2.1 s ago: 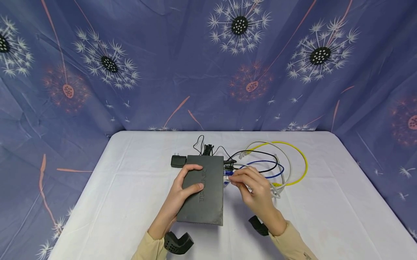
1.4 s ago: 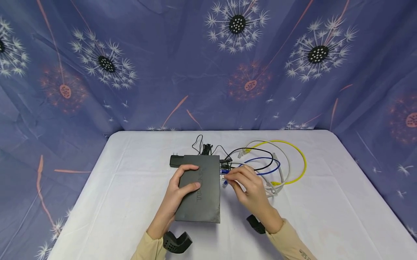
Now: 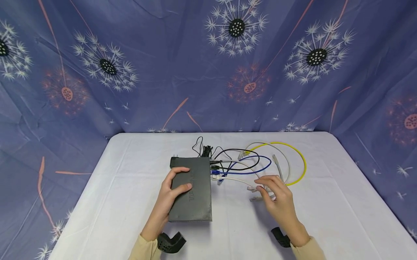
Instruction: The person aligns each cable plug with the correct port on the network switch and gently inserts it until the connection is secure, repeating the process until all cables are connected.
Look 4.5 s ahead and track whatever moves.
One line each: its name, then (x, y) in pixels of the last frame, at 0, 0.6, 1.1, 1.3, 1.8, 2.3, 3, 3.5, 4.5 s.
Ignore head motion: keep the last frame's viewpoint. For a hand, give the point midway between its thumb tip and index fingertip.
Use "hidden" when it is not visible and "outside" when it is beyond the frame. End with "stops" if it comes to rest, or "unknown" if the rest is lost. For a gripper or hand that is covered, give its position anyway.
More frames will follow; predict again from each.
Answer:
white ethernet cable: (287, 160) (287, 160) (287, 160) (287, 160) (288, 161) (289, 165) (293, 166) (294, 167) (295, 162)
right hand: (260, 184) (274, 186) (277, 188) (277, 189) (275, 192) (277, 197) (281, 193) (279, 190) (268, 187)

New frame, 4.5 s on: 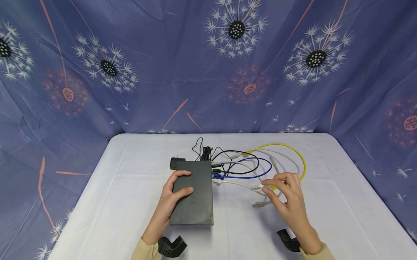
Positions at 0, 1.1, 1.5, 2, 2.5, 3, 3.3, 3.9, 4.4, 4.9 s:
dark gray network switch: (194, 193) (199, 192) (200, 192) (202, 191) (202, 191) (201, 192) (200, 192) (201, 191) (206, 195) (211, 187)
white ethernet cable: (294, 163) (283, 168) (281, 169) (279, 169) (279, 169) (277, 169) (277, 168) (277, 168) (278, 165) (286, 178)
right hand: (268, 187) (248, 185) (243, 184) (238, 184) (236, 184) (235, 185) (234, 184) (232, 186) (231, 189) (237, 177)

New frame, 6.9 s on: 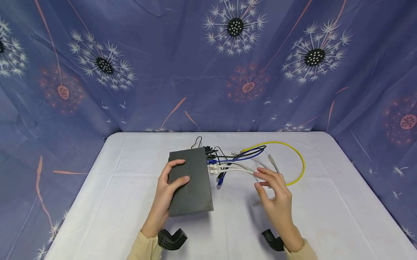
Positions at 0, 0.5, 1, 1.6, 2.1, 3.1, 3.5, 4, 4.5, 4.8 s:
dark gray network switch: (190, 181) (187, 181) (185, 181) (177, 181) (173, 182) (171, 183) (172, 184) (173, 185) stops
gray ethernet cable: (278, 172) (278, 172) (278, 172) (278, 172) (278, 172) (287, 186) (291, 185) (297, 181) hidden hidden
left hand: (190, 170) (187, 169) (186, 169) (176, 168) (171, 170) (169, 171) (170, 172) (171, 173) (172, 174) (174, 174)
right hand: (258, 178) (273, 183) (280, 191) (280, 194) (281, 195) (275, 203) (277, 205) (277, 201) (280, 195) (278, 192)

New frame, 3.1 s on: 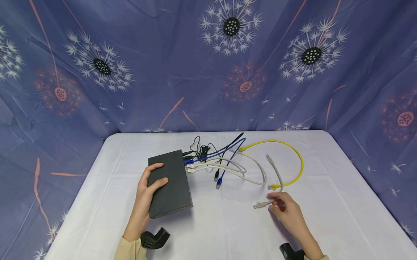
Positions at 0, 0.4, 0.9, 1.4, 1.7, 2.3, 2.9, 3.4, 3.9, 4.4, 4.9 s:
dark gray network switch: (169, 183) (170, 184) (171, 185) (172, 186) (174, 186) (178, 188) (186, 190) (193, 190) (196, 192) stops
gray ethernet cable: (281, 184) (284, 183) (288, 178) (286, 186) (286, 182) (302, 169) (298, 165) (298, 188) (292, 181) (284, 178) (286, 184)
left hand: (167, 172) (168, 172) (169, 173) (170, 174) (172, 174) (178, 175) (187, 177) (193, 179) (196, 180) stops
right hand: (274, 202) (275, 204) (275, 200) (277, 193) (276, 191) (269, 190) (257, 187) (248, 184) (243, 186) (239, 190) (235, 193)

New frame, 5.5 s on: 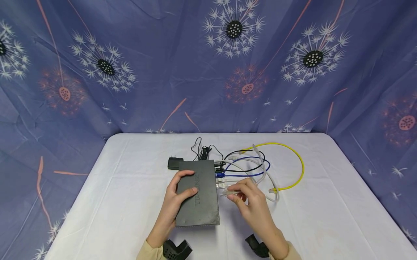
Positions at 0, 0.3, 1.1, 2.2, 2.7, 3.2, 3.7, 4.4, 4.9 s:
dark gray network switch: (198, 192) (198, 192) (198, 192) (197, 194) (197, 191) (191, 191) (188, 191) (185, 192) (185, 193)
gray ethernet cable: (263, 176) (267, 170) (268, 171) (268, 171) (267, 170) (253, 172) stops
right hand: (232, 194) (232, 193) (230, 194) (229, 197) (234, 194) (255, 188) (274, 181) (286, 179) (287, 182)

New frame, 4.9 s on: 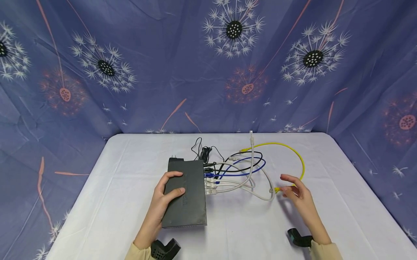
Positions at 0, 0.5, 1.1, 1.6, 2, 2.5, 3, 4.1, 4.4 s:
yellow ethernet cable: (298, 155) (298, 155) (299, 156) (300, 158) (301, 158) (300, 156) (295, 157) (283, 164) (279, 165)
right hand: (287, 182) (285, 186) (284, 192) (286, 195) (290, 193) (296, 184) (299, 183) (281, 186) (273, 186)

